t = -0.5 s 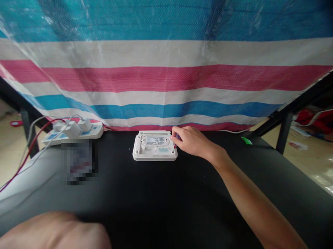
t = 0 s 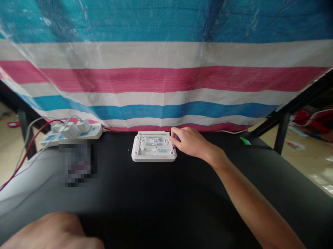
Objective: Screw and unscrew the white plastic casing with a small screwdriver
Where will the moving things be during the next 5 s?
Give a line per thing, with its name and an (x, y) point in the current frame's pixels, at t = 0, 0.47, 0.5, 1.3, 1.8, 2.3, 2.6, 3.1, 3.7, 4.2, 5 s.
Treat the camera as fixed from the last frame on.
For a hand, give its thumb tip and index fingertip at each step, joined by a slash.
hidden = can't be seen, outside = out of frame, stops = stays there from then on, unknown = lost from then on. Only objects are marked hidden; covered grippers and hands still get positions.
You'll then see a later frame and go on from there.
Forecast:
right hand: (172, 137)/(174, 140) (172, 137)/(174, 140) (172, 137)/(174, 140) (174, 139)/(173, 141) (174, 137)/(170, 142) (173, 139)/(169, 143) (168, 142)/(171, 147) (172, 147)/(174, 152) (173, 143)/(174, 149) (171, 138)/(171, 144) (168, 138)/(168, 143)

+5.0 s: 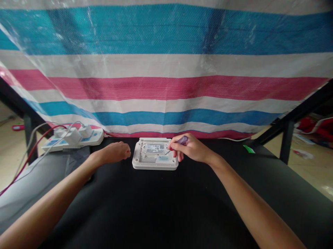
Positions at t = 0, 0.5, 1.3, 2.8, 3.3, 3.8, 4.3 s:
small purple-handled screwdriver: (177, 144) (176, 145) (171, 145) (138, 150) (137, 149) (135, 149) (135, 150)
right hand: (169, 146)/(169, 151) (168, 147)/(169, 153) (163, 147)/(165, 150) (163, 149)/(160, 141) (164, 151)/(163, 143) stops

